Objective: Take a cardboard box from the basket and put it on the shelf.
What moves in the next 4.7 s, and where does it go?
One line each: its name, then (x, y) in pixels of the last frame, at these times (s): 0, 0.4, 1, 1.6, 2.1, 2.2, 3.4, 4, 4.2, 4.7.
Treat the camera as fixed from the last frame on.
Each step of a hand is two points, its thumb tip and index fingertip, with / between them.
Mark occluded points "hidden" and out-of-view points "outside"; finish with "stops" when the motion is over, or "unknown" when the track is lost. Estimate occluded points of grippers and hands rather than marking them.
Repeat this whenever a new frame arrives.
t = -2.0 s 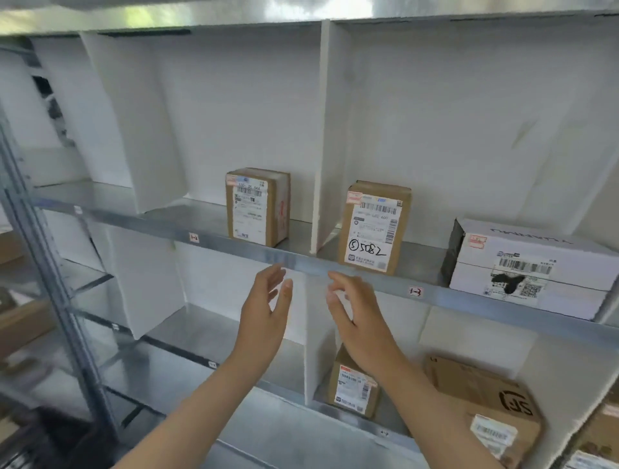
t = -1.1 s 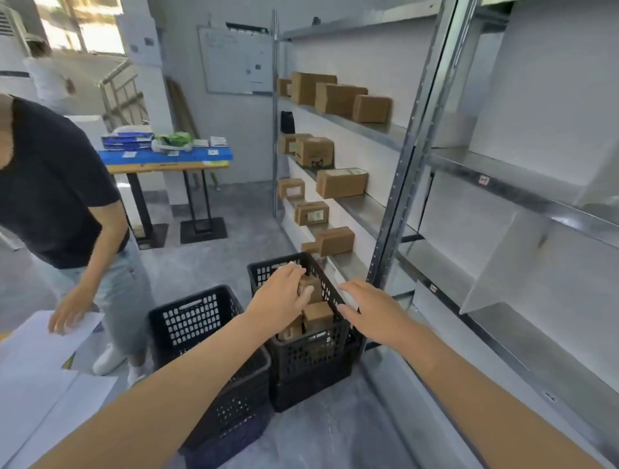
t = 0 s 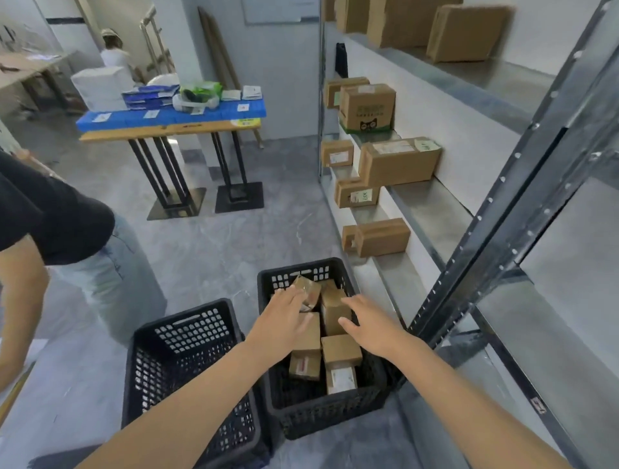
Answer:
small cardboard box with white shipping label and red corner sticker: (341, 351) (341, 351) (341, 351) (338, 351) (333, 344) (331, 334) (307, 204) (298, 192) (302, 189) (296, 187)
left hand: (312, 309)/(308, 290) (301, 296)/(301, 285) (316, 318)/(314, 318) (324, 348)/(319, 350) (313, 340)/(315, 341) (309, 327)/(311, 333) (277, 196)/(278, 197) (268, 206)/(265, 193) (269, 203)/(269, 191) (265, 187)/(262, 170)
right hand: (340, 316)/(341, 294) (329, 302)/(333, 288) (342, 320)/(348, 313) (341, 353)/(358, 346) (337, 344)/(349, 341) (336, 333)/(346, 331) (322, 194)/(333, 191) (321, 185)/(324, 196) (325, 182)/(328, 190) (321, 181)/(322, 182)

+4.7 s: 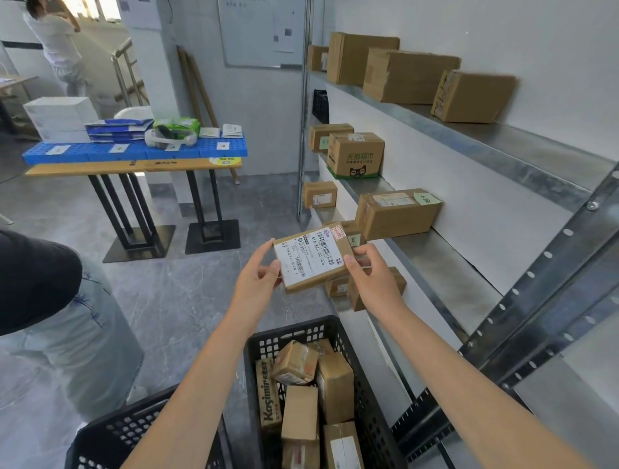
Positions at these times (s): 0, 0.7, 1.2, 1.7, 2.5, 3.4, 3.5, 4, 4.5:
small cardboard box with white shipping label and red corner sticker: (312, 257) (312, 260) (315, 256) (320, 248) (334, 216) (461, 233) (491, 247) outside hidden
left hand: (278, 260)/(272, 237) (299, 259)/(290, 242) (295, 255)/(290, 250) (300, 252)/(294, 234) (309, 218)/(301, 197) (431, 231)/(426, 205) (459, 244)/(454, 217) outside unknown
right hand: (347, 254)/(348, 254) (331, 250)/(338, 233) (327, 247)/(338, 233) (337, 238)/(347, 211) (354, 209)/(370, 176) (493, 234)/(511, 200) (527, 252)/(547, 216) unknown

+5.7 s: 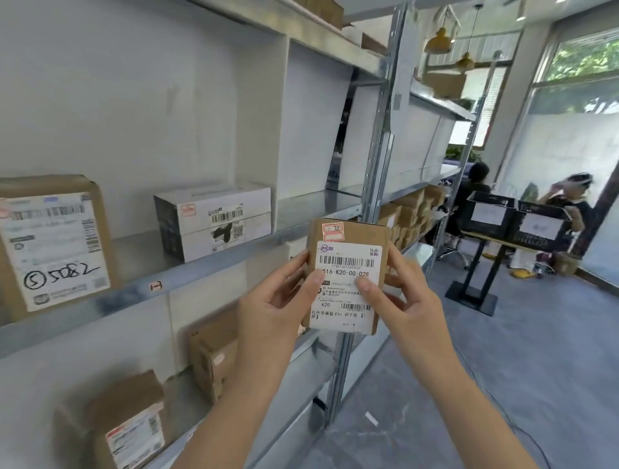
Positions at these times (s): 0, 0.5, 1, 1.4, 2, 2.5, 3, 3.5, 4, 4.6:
small cardboard box with white shipping label and red corner sticker: (346, 276) (369, 228) (397, 198) (381, 179) (359, 178) (357, 176) (383, 170) hidden hidden hidden
left hand: (320, 281)/(311, 252) (352, 230)/(346, 213) (389, 202)/(378, 191) (373, 183)/(364, 174) (351, 184)/(343, 175) (352, 186)/(345, 179) (358, 190)/(353, 186) (331, 311)/(302, 315) unknown
right hand: (364, 283)/(381, 232) (378, 231)/(390, 210) (402, 203)/(404, 184) (382, 187)/(383, 166) (358, 185)/(357, 168) (352, 190)/(350, 172) (378, 181)/(373, 165) (335, 306)/(309, 302) outside unknown

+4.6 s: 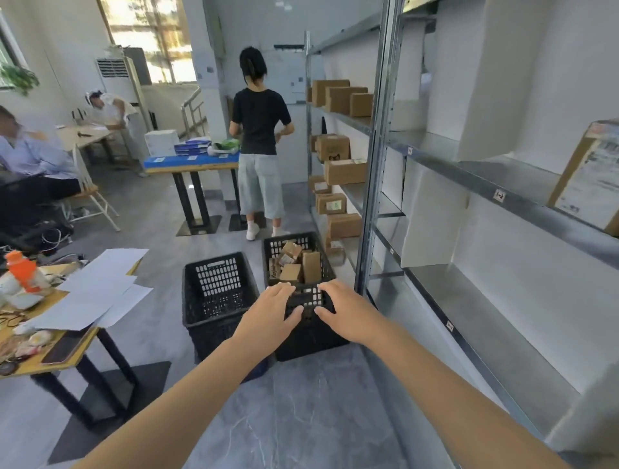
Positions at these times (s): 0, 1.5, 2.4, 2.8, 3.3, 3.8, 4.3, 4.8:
cardboard box with handwritten 3644: (290, 273) (290, 273) (292, 268) (293, 276) (287, 253) (280, 207) (298, 186) (298, 177)
left hand: (302, 303)/(294, 282) (278, 213)/(275, 210) (286, 263)/(282, 263) (288, 266)/(283, 270) (279, 244)/(277, 248) (269, 201)/(271, 203) (283, 184)/(286, 185) (286, 176)/(288, 173)
right hand: (315, 304)/(318, 283) (293, 218)/(294, 215) (295, 264)/(300, 265) (295, 273)/(299, 274) (291, 247)/(293, 250) (286, 198)/(286, 207) (311, 170)/(307, 184) (310, 165)/(305, 178)

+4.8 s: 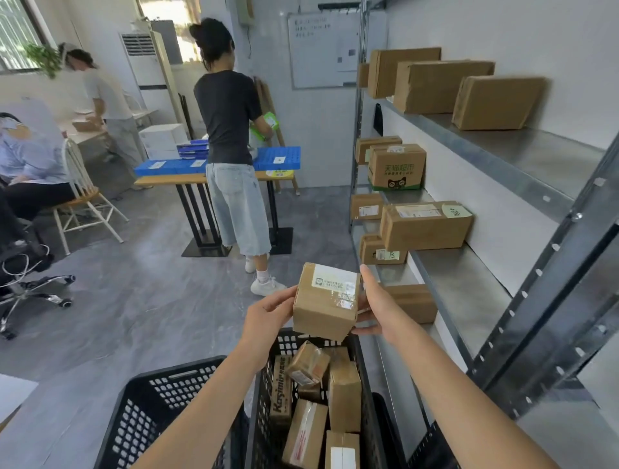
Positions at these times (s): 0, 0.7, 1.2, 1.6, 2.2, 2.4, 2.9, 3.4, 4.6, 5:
cardboard box with handwritten 3644: (326, 302) (315, 292) (325, 264) (340, 249) (363, 241) (396, 248) (564, 230) hidden hidden hidden
left hand: (293, 301)/(300, 288) (285, 285)/(299, 287) (301, 271)/(298, 264) (313, 253)/(311, 248) (329, 242)/(330, 234) (362, 244)/(364, 227) (487, 228)/(493, 193) unknown
right hand: (360, 268)/(343, 302) (335, 291)/(342, 288) (339, 275)/(348, 248) (356, 259)/(367, 233) (380, 252)/(407, 214) (413, 261)/(455, 222) (610, 279)/outside unknown

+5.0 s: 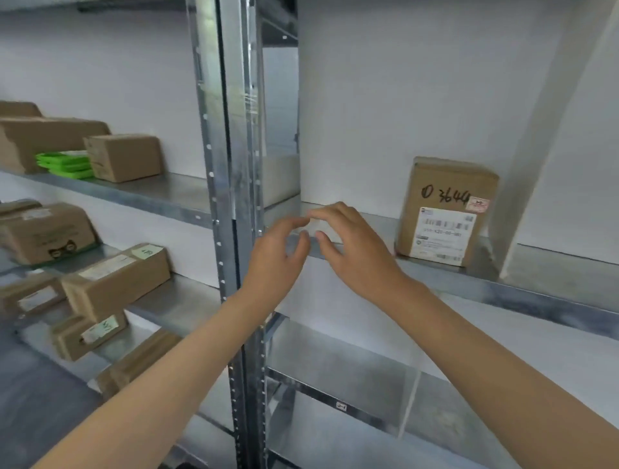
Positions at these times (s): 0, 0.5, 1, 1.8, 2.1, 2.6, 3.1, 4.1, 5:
taped cardboard box with orange-red print: outside outside outside outside outside outside (21, 457) outside outside
left hand: (306, 232)/(308, 219) (107, 356)/(103, 340) outside outside outside outside outside outside outside
right hand: (319, 233)/(308, 215) (136, 336)/(121, 315) (58, 432)/(51, 408) outside outside outside (54, 455)/(51, 426) outside outside/(1, 302)

